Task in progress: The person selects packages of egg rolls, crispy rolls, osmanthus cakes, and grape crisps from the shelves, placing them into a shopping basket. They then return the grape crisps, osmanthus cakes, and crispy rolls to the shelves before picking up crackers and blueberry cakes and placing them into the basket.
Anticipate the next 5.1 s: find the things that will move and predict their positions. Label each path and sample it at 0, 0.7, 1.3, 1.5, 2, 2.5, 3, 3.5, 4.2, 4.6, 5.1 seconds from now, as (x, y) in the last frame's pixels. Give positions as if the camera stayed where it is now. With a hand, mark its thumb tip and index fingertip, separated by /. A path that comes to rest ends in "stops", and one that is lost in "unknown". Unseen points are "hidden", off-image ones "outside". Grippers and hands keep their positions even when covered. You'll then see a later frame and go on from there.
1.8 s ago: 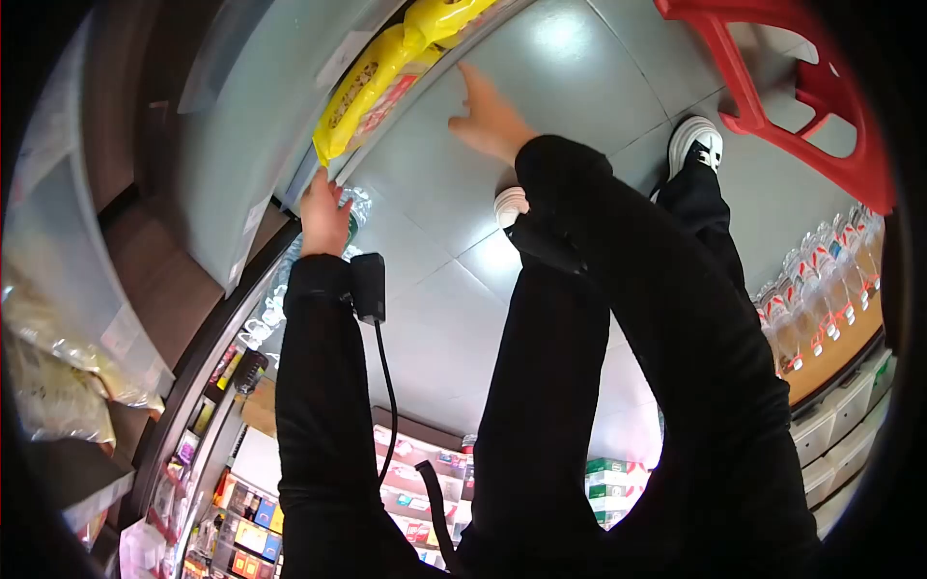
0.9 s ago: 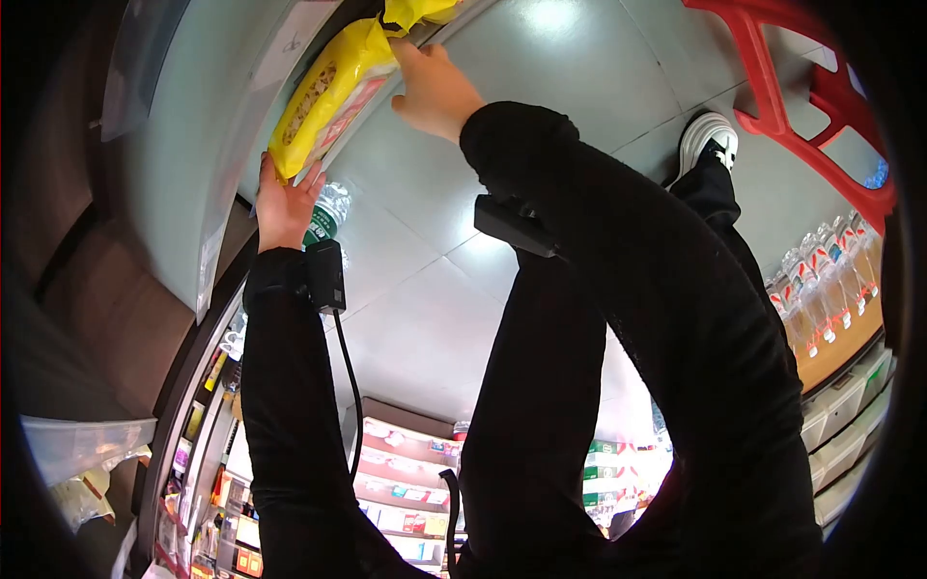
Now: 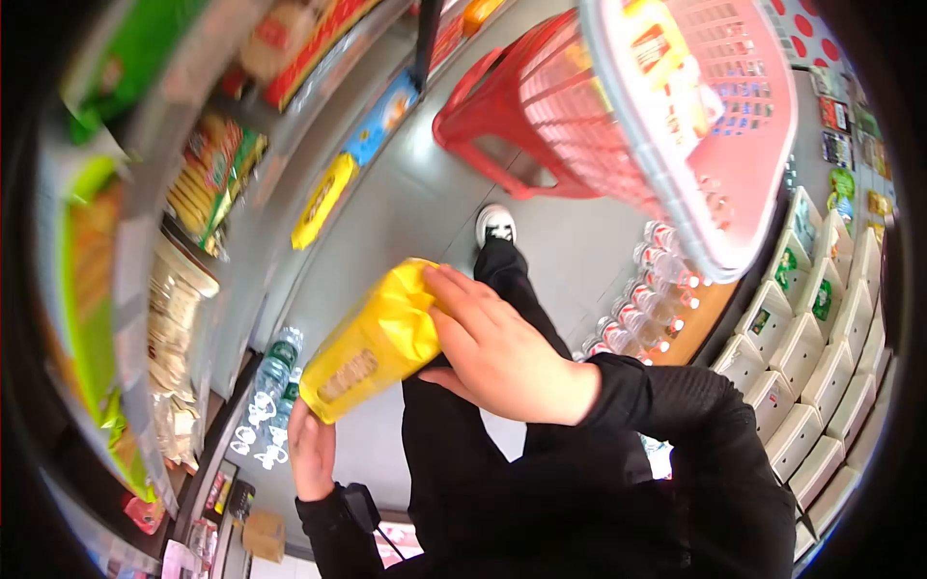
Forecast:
yellow egg roll package: (374, 342) (739, 125) (671, 138) (701, 122) stops
yellow egg roll package: (324, 200) (324, 200) (324, 200) (324, 200) (324, 200) (315, 199) (314, 206) (341, 275) (622, 238) (664, 55) (653, 50)
left hand: (305, 419)/(316, 378) (789, 112)/(766, 106) (679, 114)/(672, 117) (746, 112)/(715, 88) (359, 324)/(363, 315) (292, 235)/(294, 239) (287, 233)/(302, 228) (312, 311)/(330, 299) (453, 557)/(596, 444) (757, 65)/(750, 85) (777, 73)/(728, 47)
right hand: (441, 375)/(431, 309) (783, 69)/(774, 73) (730, 86)/(724, 87) (790, 100)/(782, 63) (397, 234)/(397, 209) (342, 187)/(352, 170) (343, 188)/(344, 167) (374, 248)/(365, 221) unknown

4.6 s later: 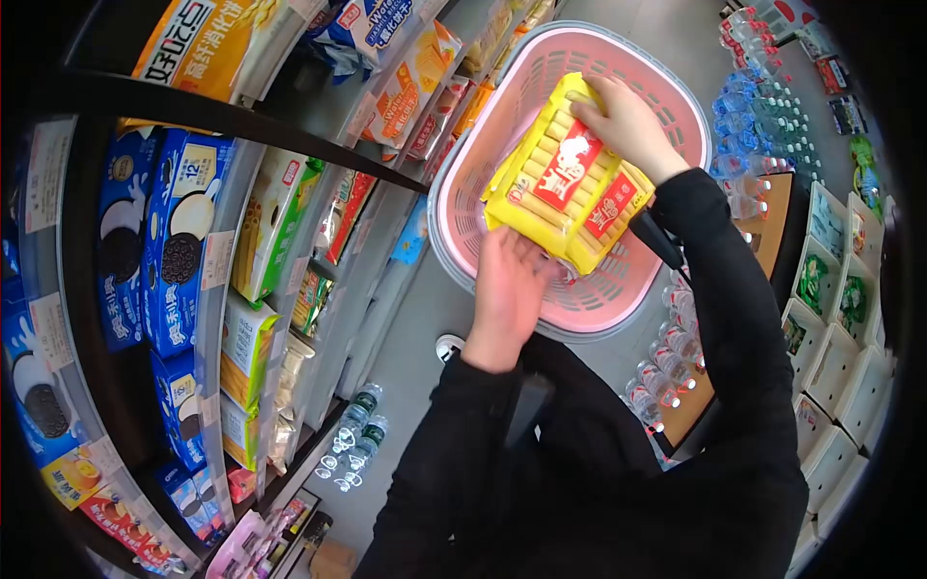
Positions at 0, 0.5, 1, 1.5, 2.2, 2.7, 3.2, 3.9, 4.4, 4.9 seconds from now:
blue crispy roll package: (413, 232) (413, 232) (413, 232) (413, 232) (416, 231) (431, 311) (431, 397) (600, 212) (612, 216) (612, 216)
left hand: (499, 223)/(539, 213) (513, 220)/(512, 198) (388, 354)/(399, 349) (400, 285)/(394, 284) (410, 254)/(405, 249) (405, 343)/(409, 337) (382, 450)/(384, 422) (580, 254)/(586, 261) (496, 370)/(514, 356) (380, 471)/(394, 445)
right hand: (579, 105)/(590, 83) (576, 134)/(582, 96) (423, 347)/(410, 326) (430, 256)/(438, 236) (426, 214)/(429, 200) (442, 291)/(442, 274) (474, 407)/(470, 374) (656, 193)/(659, 180) (644, 389)/(649, 344) (552, 525)/(545, 480)

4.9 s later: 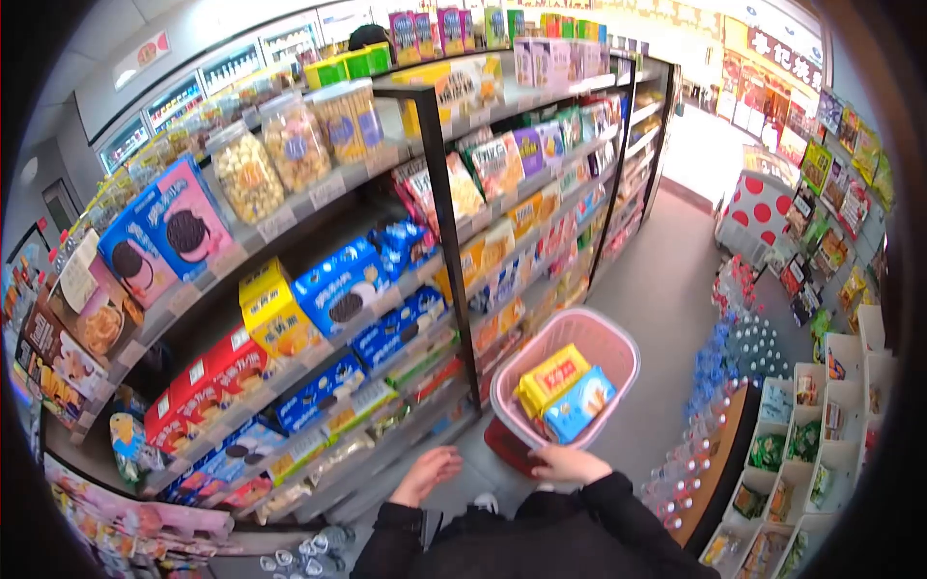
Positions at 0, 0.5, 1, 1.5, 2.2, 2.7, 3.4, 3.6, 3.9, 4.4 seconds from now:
yellow osmanthus cake box: (452, 93) (452, 93) (452, 93) (452, 93) (452, 93) (450, 90) (569, 243) (566, 338) (557, 374) (556, 377)
left hand: (447, 455)/(456, 450) (514, 420)/(516, 417) (578, 423)/(572, 420) (579, 398)/(576, 397) (516, 150)/(492, 155) (432, 110)/(420, 115) (581, 267)/(548, 263) (551, 354)/(542, 357) (536, 386)/(537, 394) (593, 319)/(571, 316)
right hand: (534, 473)/(532, 456) (620, 424)/(613, 412) (665, 388)/(654, 380) (654, 358)/(642, 356) (594, 135)/(578, 124) (493, 85)/(483, 82) (605, 224)/(591, 213) (593, 309)/(582, 300) (588, 353)/(579, 348) (642, 278)/(625, 280)

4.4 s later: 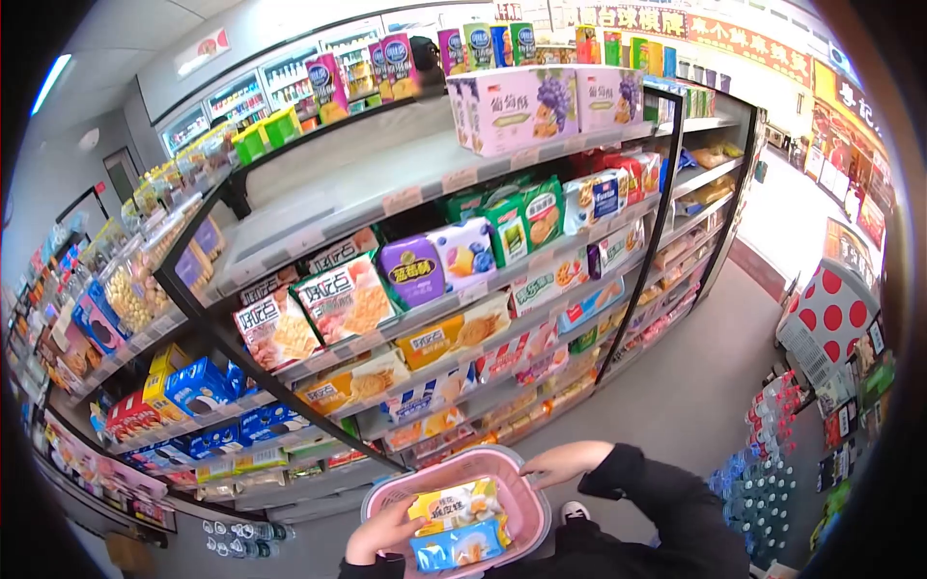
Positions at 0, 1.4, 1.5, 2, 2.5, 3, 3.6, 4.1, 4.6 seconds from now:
lilac grape crisp box: (519, 109) (537, 96) (549, 118) (491, 423) (459, 537) stops
lilac grape crisp box: (607, 98) (607, 98) (607, 98) hidden hidden hidden (607, 98) (601, 97) (652, 146)
left hand: (422, 514)/(413, 493) (510, 87)/(507, 87) (508, 92)/(503, 93) (440, 476)/(422, 458) (414, 552)/(408, 553) (427, 515)/(406, 512) (606, 110)/(583, 91) (615, 100)/(595, 91) (658, 169)/(637, 128)
right hand: (535, 489)/(523, 473) (588, 99)/(589, 66) (605, 90)/(604, 65) (554, 419)/(536, 384) (494, 536)/(486, 526) (541, 452)/(532, 453) (655, 103)/(656, 85) (637, 113)/(640, 98) (656, 165)/(656, 141)

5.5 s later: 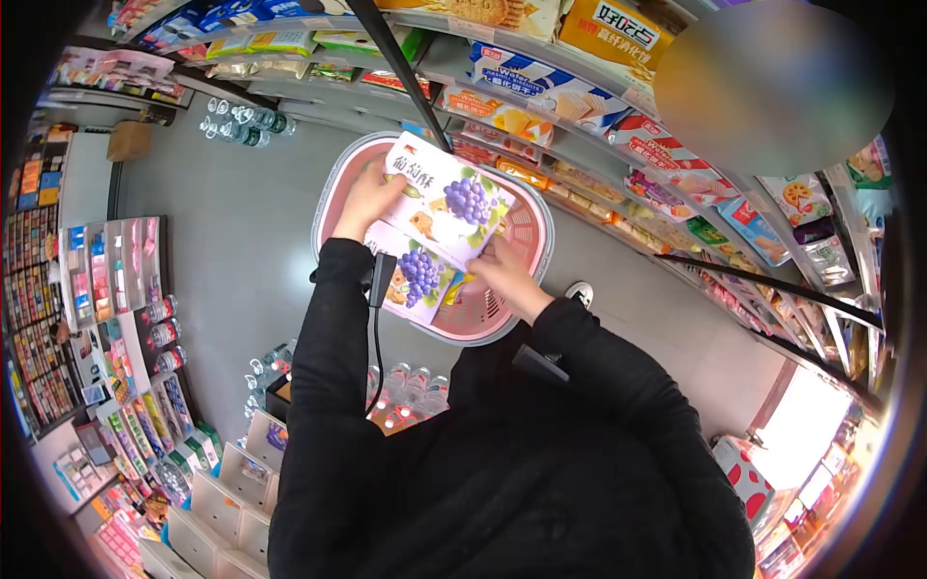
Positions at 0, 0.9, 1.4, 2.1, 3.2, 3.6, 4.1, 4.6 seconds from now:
lilac grape crisp box: (446, 198) (432, 196) (426, 204) (426, 204) (424, 195) (424, 197) (416, 260) (659, 469)
left hand: (400, 178)/(386, 157) (402, 183)/(370, 166) (422, 311)/(416, 290) (430, 388)/(421, 350) (382, 192)/(377, 183) (386, 176)/(387, 175) (318, 222)/(351, 192) (572, 456)/(603, 400)
right hand: (470, 263)/(471, 238) (463, 252)/(463, 237) (568, 338)/(564, 315) (537, 409)/(535, 379) (453, 212)/(480, 216) (447, 214)/(488, 213) (514, 358)/(557, 315) (688, 507)/(711, 461)

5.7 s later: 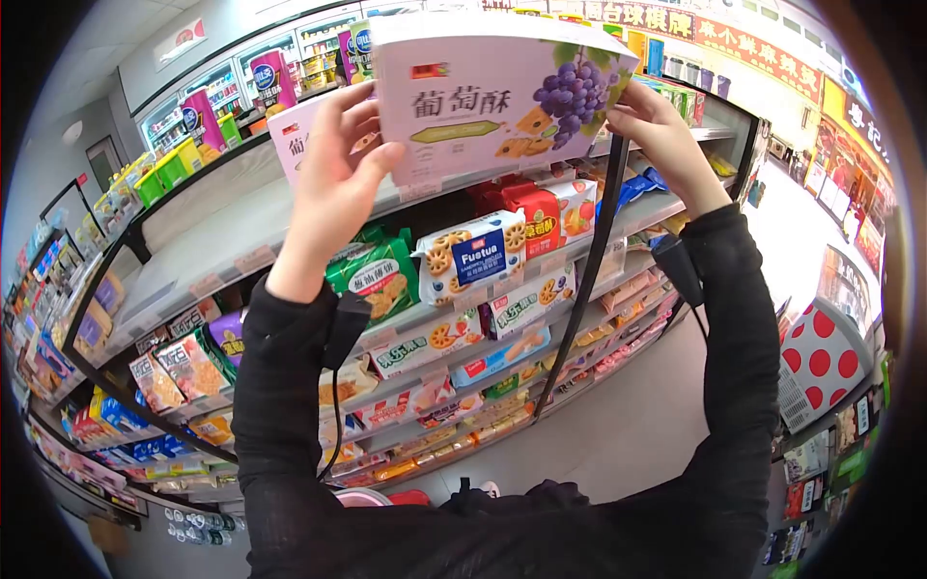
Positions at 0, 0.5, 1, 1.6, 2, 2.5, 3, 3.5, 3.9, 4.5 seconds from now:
lilac grape crisp box: (327, 573) (327, 573) (327, 573) (327, 573) (327, 573) (327, 573) (327, 573) (326, 569) (325, 569) (284, 497)
left hand: (398, 143)/(377, 87) (445, 135)/(425, 92) (461, 138)/(449, 110) (476, 132)/(459, 119) (466, 138)/(432, 112) (461, 445)/(448, 428) outside/(362, 578) (295, 573)/(292, 574) (293, 576)/(294, 575) (263, 550)/(255, 532)
right hand: (613, 108)/(595, 80) (573, 97)/(569, 75) (564, 108)/(567, 75) (564, 107)/(571, 81) (585, 113)/(583, 79) (535, 375)/(522, 367) (443, 513)/(436, 513) (361, 571)/(360, 568) (358, 572)/(351, 569) (353, 497)/(329, 461)

